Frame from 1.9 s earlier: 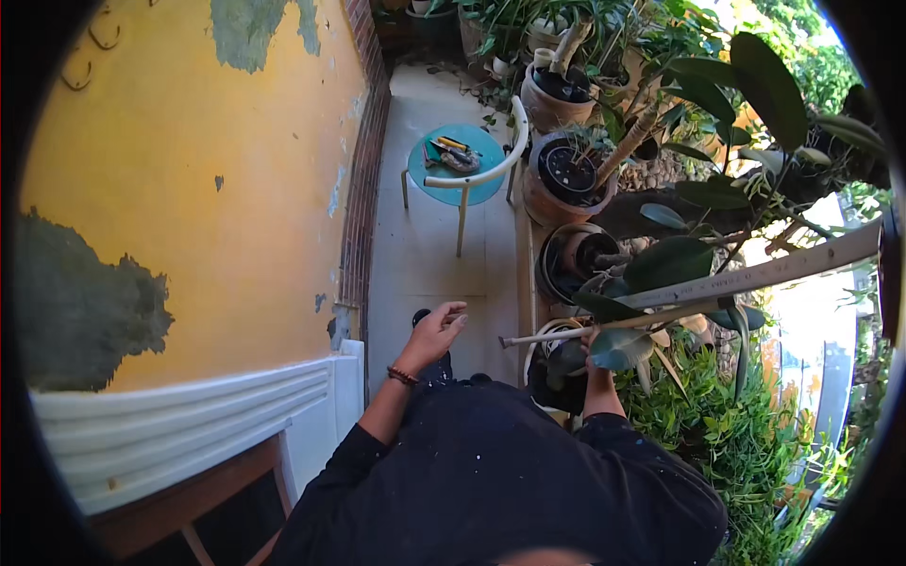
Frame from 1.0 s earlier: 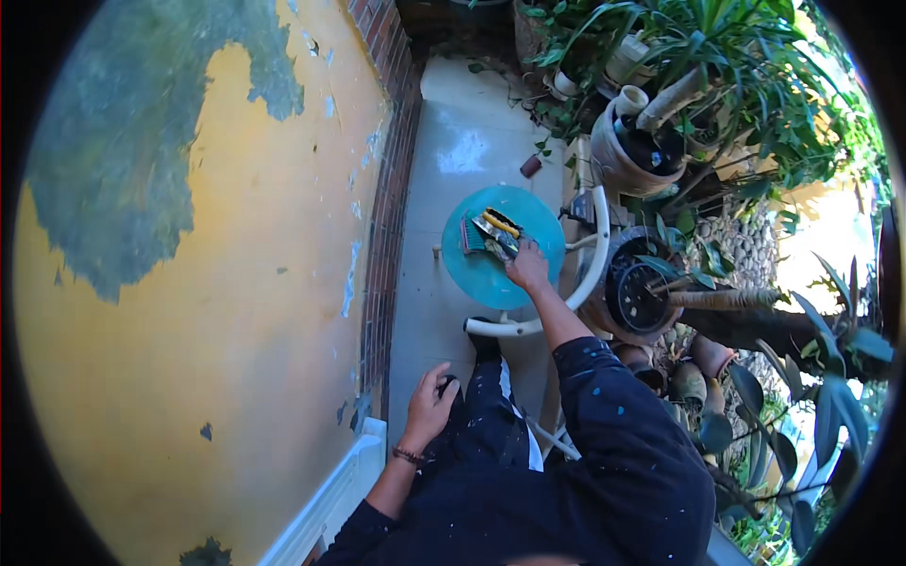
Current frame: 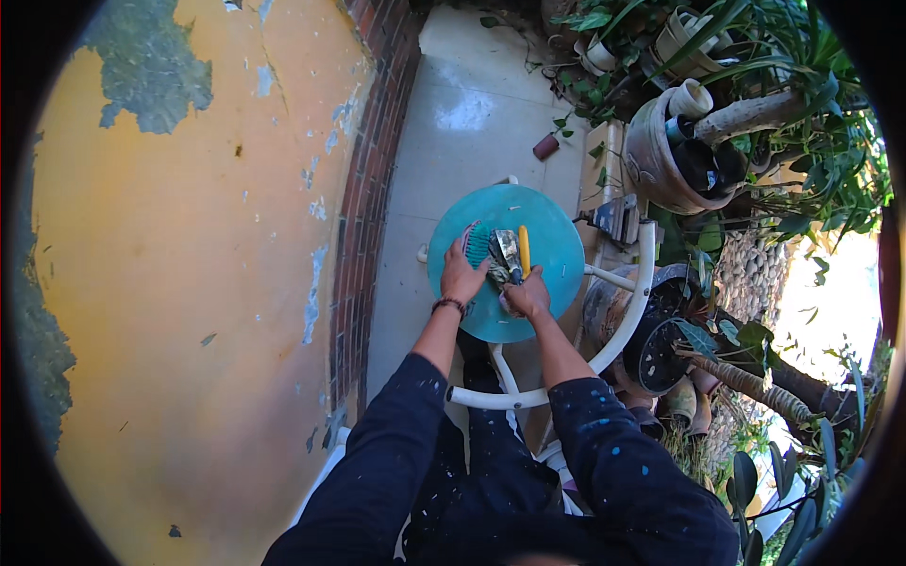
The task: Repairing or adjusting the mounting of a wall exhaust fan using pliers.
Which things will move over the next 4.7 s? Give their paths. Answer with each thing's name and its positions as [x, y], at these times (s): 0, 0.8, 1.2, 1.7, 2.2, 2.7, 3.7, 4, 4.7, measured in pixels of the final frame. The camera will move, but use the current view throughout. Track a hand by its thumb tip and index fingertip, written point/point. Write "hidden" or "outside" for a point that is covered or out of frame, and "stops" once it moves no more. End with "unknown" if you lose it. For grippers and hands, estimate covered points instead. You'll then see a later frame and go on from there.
yellow-handled pliers: [524, 255] [542, 259] [549, 266] [569, 269] [455, 302] [352, 365] [374, 351] [381, 326] [380, 358]
green-bristled scrub brush: [477, 245] [491, 267] [506, 268] [509, 267] [509, 272] [509, 272] [509, 272] [507, 239] [424, 338]
metal paint scraper: [507, 250] [529, 254] [540, 254] [562, 257] hidden hidden hidden hidden hidden
crumpled stained rag: [504, 277] [512, 286] [511, 304] [487, 260] [483, 273] [483, 273] [483, 273] [488, 247] [407, 312]
white chair with round teal seat: [507, 263] [507, 263] [507, 263] [507, 263] [507, 263] [515, 264] [516, 237] stops
left hand: [484, 264]/[455, 239] [488, 261]/[497, 261] [508, 270]/[505, 268] [515, 297]/[478, 256] [487, 314]/[485, 300] [376, 357]/[379, 357] [397, 358]/[397, 357] [406, 335]/[412, 330] [410, 349]/[415, 346]
right hand: [506, 287]/[533, 272] [514, 278]/[528, 275] [528, 278]/[533, 274] [542, 287]/[550, 288] [465, 342]/[484, 313] [572, 363]/[626, 359] [544, 267]/[584, 234] [489, 265]/[529, 230] [415, 354]/[458, 308]

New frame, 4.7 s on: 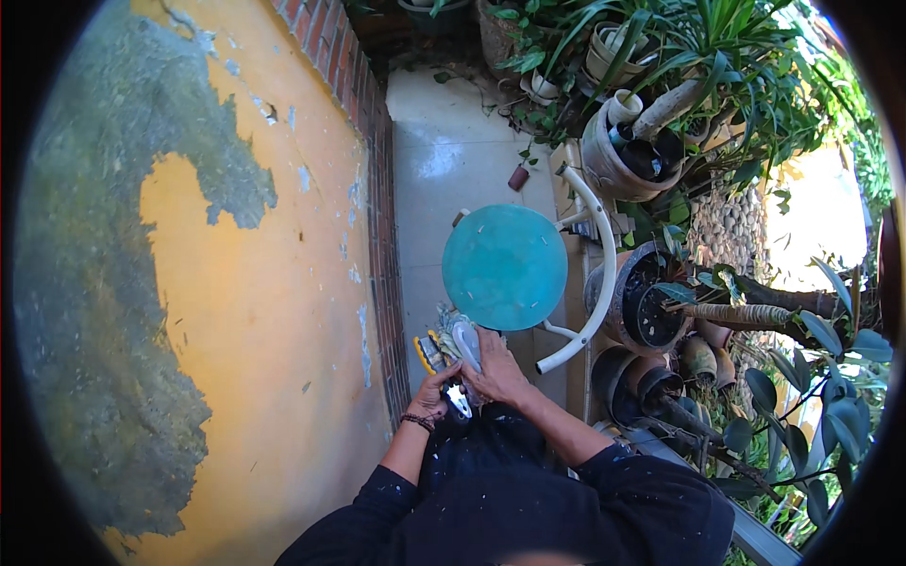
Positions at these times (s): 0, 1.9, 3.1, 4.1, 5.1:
yellow-handled pliers: [439, 371] outside outside hidden hidden
green-bristled scrub brush: [467, 347] outside outside hidden hidden
crumpled stained rag: [449, 333] outside outside hidden hidden
left hand: [455, 363]/[457, 361] [336, 8]/outside outside unknown
right hand: [461, 364]/[482, 322] [512, 217]/[520, 211] outside unknown

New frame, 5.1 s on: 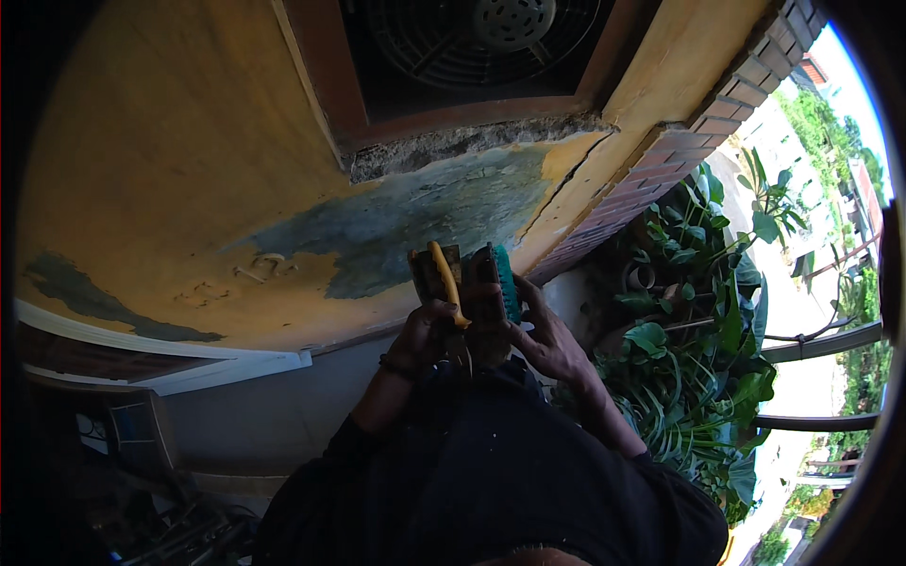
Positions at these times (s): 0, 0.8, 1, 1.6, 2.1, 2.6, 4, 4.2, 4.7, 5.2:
yellow-handled pliers: [447, 287] [445, 291] [450, 284] [477, 281] [517, 289] [665, 145] outside outside hidden hidden
green-bristled scrub brush: [495, 286] [492, 281] [496, 275] [516, 316] [544, 336] [539, 300] [542, 272] [542, 278] [584, 270] [569, 270]
metal paint scraper: [429, 273] hidden hidden hidden [500, 271] [499, 258] [479, 231] [481, 236] [522, 215] [510, 218]
crumpled stained rag: [483, 337] hidden hidden [511, 346] [543, 367] [538, 338] [546, 326] [544, 328] [570, 322] [552, 321]
left hand: [452, 305]/[487, 285] [475, 301]/[477, 285] [478, 291]/[482, 276] [497, 292]/[498, 299] [479, 271]/[524, 283] [493, 269]/[525, 288] [523, 274]/[530, 250] [515, 283]/[522, 268] [555, 270]/[560, 254] [540, 269]/[549, 253]
right hand: [504, 324]/[517, 275] [493, 343]/[498, 306] [484, 342]/[491, 302] [507, 305]/[490, 264] [532, 307]/[513, 270] [646, 168]/[635, 151] [735, 13]/outside [761, 28]/outside unknown

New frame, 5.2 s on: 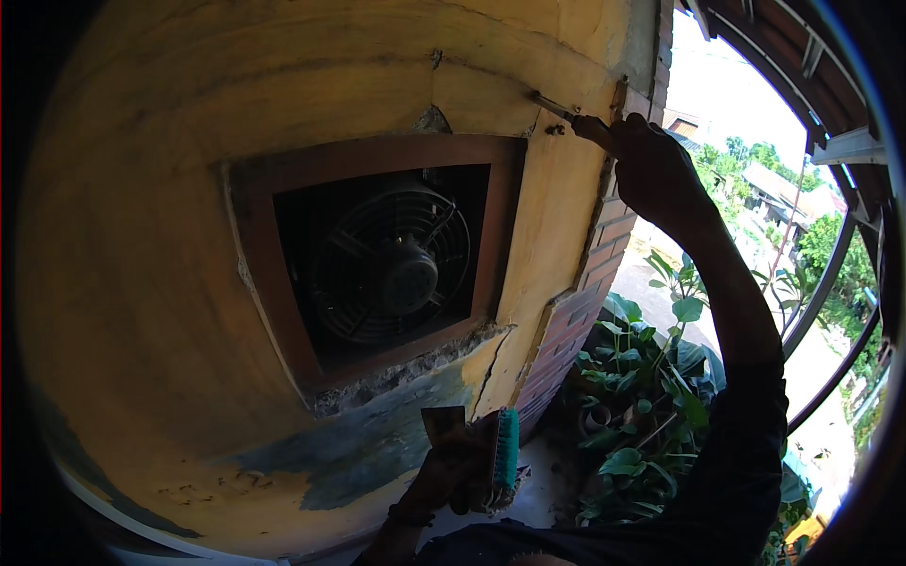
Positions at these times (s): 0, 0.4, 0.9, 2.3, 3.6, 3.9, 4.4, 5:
yellow-handled pliers: [583, 125] [587, 122] [589, 132] [571, 156] [556, 177] [536, 281] [570, 289] [545, 474]
green-bristled scrub brush: [503, 450] [516, 455] [516, 459] [499, 463] [520, 415] [483, 424] [501, 448] [470, 533]
metal paint scraper: [443, 426] [460, 428] [463, 432] [444, 440] [475, 390] [441, 404] [475, 402] [458, 513]
crumpled stained rag: [503, 491] [508, 496] [509, 500] [492, 506] [483, 358] [491, 373] [505, 401] [449, 553]
left hand: [479, 457]/[483, 443] [490, 463]/[497, 447] [491, 468]/[498, 453] [480, 474]/[482, 460] [496, 428]/[484, 385] [478, 432]/[473, 406] [492, 437]/[478, 406] [460, 532]/[451, 516]
right hand: [627, 152]/[583, 120] [616, 160]/[585, 118] [612, 165]/[590, 137] [579, 175]/[561, 182] [560, 178]/[560, 205] [549, 280]/[543, 302] [580, 304]/[568, 308] [550, 476]/[551, 483]

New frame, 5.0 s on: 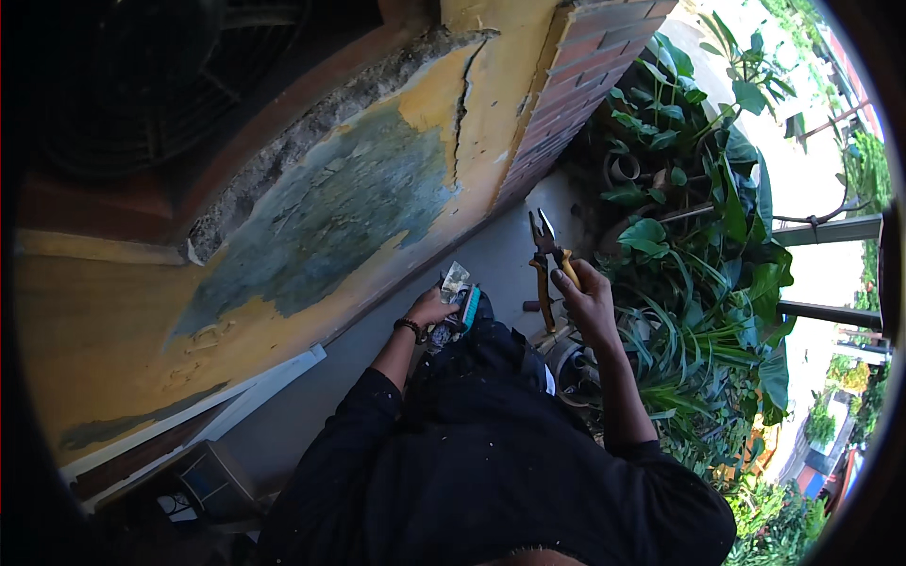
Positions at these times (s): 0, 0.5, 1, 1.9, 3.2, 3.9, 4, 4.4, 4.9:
yellow-handled pliers: [549, 265] [551, 336] [514, 334] [513, 342] outside hidden hidden hidden hidden
metal paint scraper: [454, 282] [442, 286] [450, 310] [461, 316] hidden hidden hidden hidden hidden
crumpled stained rag: [444, 334] [442, 328] [454, 338] [463, 324] hidden hidden hidden hidden hidden
left hand: [456, 308]/[448, 284] [447, 306]/[435, 292] [457, 324]/[446, 312] [460, 331]/[446, 318] outside unknown
right hand: [554, 272]/[556, 277] [550, 339]/[551, 347] [512, 340]/[510, 345] [511, 347]/[511, 351] outside unknown

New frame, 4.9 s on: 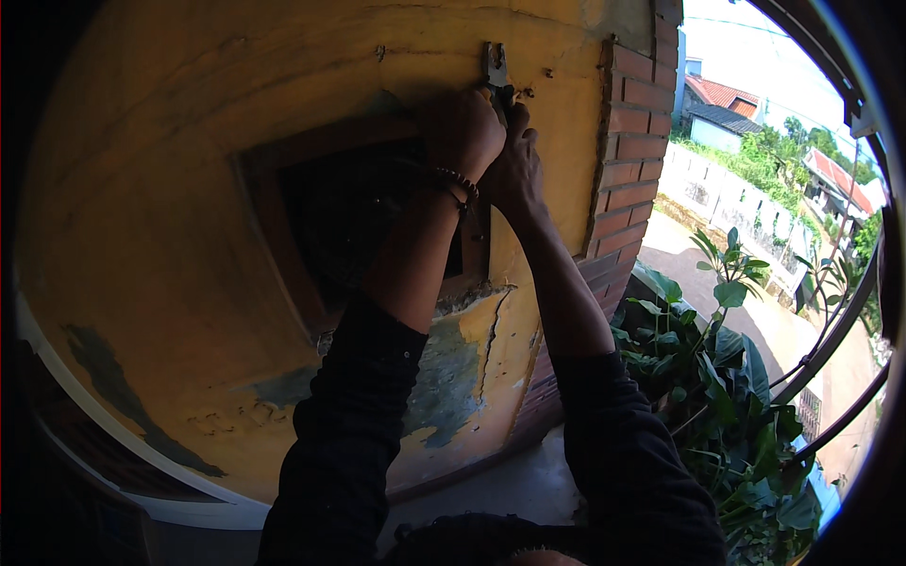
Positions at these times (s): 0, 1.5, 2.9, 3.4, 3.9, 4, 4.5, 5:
yellow-handled pliers: [498, 88] [560, 164] [499, 90] stops
left hand: [491, 115]/[471, 119] [561, 173]/[555, 158] [491, 108]/[474, 107] [495, 106]/[471, 114] [497, 109]/[474, 106] [497, 107]/[475, 108] [499, 105]/[474, 110] [502, 106]/[473, 115]
right hand: [461, 154]/[517, 106] [539, 216]/[541, 197] [459, 158]/[488, 107] [465, 151]/[489, 120] [523, 125]/[531, 106] [520, 128]/[528, 108] [477, 152]/[504, 107] [470, 150]/[503, 111]

